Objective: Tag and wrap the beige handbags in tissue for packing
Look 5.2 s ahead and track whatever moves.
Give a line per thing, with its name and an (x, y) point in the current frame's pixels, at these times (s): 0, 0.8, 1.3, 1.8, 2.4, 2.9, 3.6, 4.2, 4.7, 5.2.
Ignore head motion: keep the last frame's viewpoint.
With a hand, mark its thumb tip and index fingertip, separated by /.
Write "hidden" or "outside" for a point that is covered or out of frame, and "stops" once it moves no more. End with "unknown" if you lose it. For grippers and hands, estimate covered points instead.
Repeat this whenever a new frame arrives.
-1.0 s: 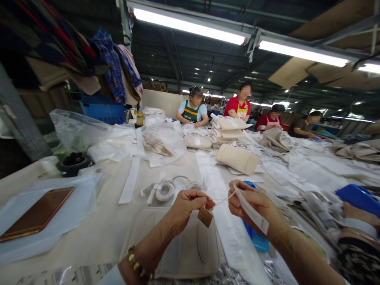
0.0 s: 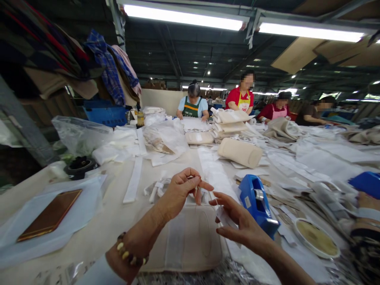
brown and white hang tag with string: (211, 204) (210, 215) (202, 237) (195, 217) hidden hidden hidden (190, 168) (188, 168) (186, 169)
left hand: (204, 177)/(200, 182) (219, 175)/(213, 180) (205, 202)/(205, 207) (190, 185)/(192, 189) (185, 180)/(190, 178) unknown
right hand: (217, 230)/(212, 195) (193, 222)/(198, 209) (205, 215)/(200, 216) (196, 189)/(198, 199) (190, 171)/(192, 173) (191, 176)/(190, 178) (195, 173)/(194, 175) (196, 165)/(195, 168) (193, 163)/(191, 167) (185, 167)/(188, 166)

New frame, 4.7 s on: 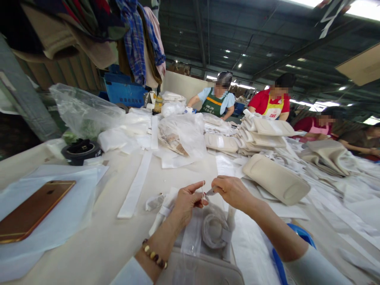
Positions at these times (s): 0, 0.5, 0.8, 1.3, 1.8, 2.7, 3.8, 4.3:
brown and white hang tag with string: (209, 192) (207, 194) (204, 191) (216, 178) (222, 177) hidden hidden hidden
beige handbag with coiled straps: (193, 252) (193, 252) (193, 252) (193, 252) (193, 252) (181, 277) (181, 280) outside
left hand: (207, 194)/(205, 183) (210, 198)/(211, 190) (205, 190)/(203, 194) (204, 196)/(209, 193) (208, 206)/(213, 201) (175, 186)/(172, 184) (184, 223)/(190, 214) (182, 224)/(192, 213)
right hand: (218, 188)/(214, 193) (206, 191)/(210, 191) (218, 187)/(214, 183) (212, 182)/(211, 188) (218, 182)/(222, 185) (219, 268)/(211, 257) (225, 275)/(227, 265) outside/(228, 280)

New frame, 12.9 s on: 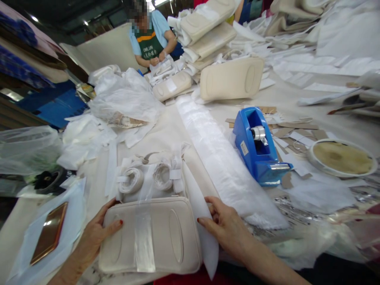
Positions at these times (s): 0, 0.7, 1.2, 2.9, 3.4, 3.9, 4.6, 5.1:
beige handbag with coiled straps: hidden (146, 225) (148, 225) (153, 191) (153, 235) (145, 226) (142, 220) (142, 221)
white tapered tissue insert: (202, 218) (203, 216) (207, 194) (192, 193) (203, 233) (191, 223) (188, 214) (187, 208)
right hand: (203, 218)/(201, 208) (202, 218)/(201, 214) (232, 228)/(219, 209) (201, 209)/(203, 203) (205, 243)/(199, 208) (207, 237)/(190, 213) (191, 243)/(191, 247) (194, 240)/(185, 242)

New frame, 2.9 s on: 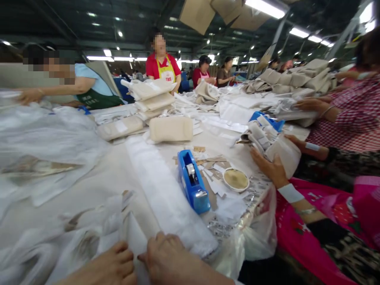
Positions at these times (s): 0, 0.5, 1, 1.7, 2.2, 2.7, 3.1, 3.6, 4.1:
beige handbag with coiled straps: (77, 257) outside outside outside outside outside outside outside outside
white tapered tissue insert: (137, 241) outside outside (129, 274) (129, 266) (132, 257) (131, 255) (127, 241) hidden
left hand: outside outside outside/(110, 275) outside outside outside outside outside outside
right hand: (145, 258)/(151, 249) outside/(143, 257) outside/(132, 270) outside outside outside outside (122, 270)/(131, 239) (136, 254)/(151, 214)

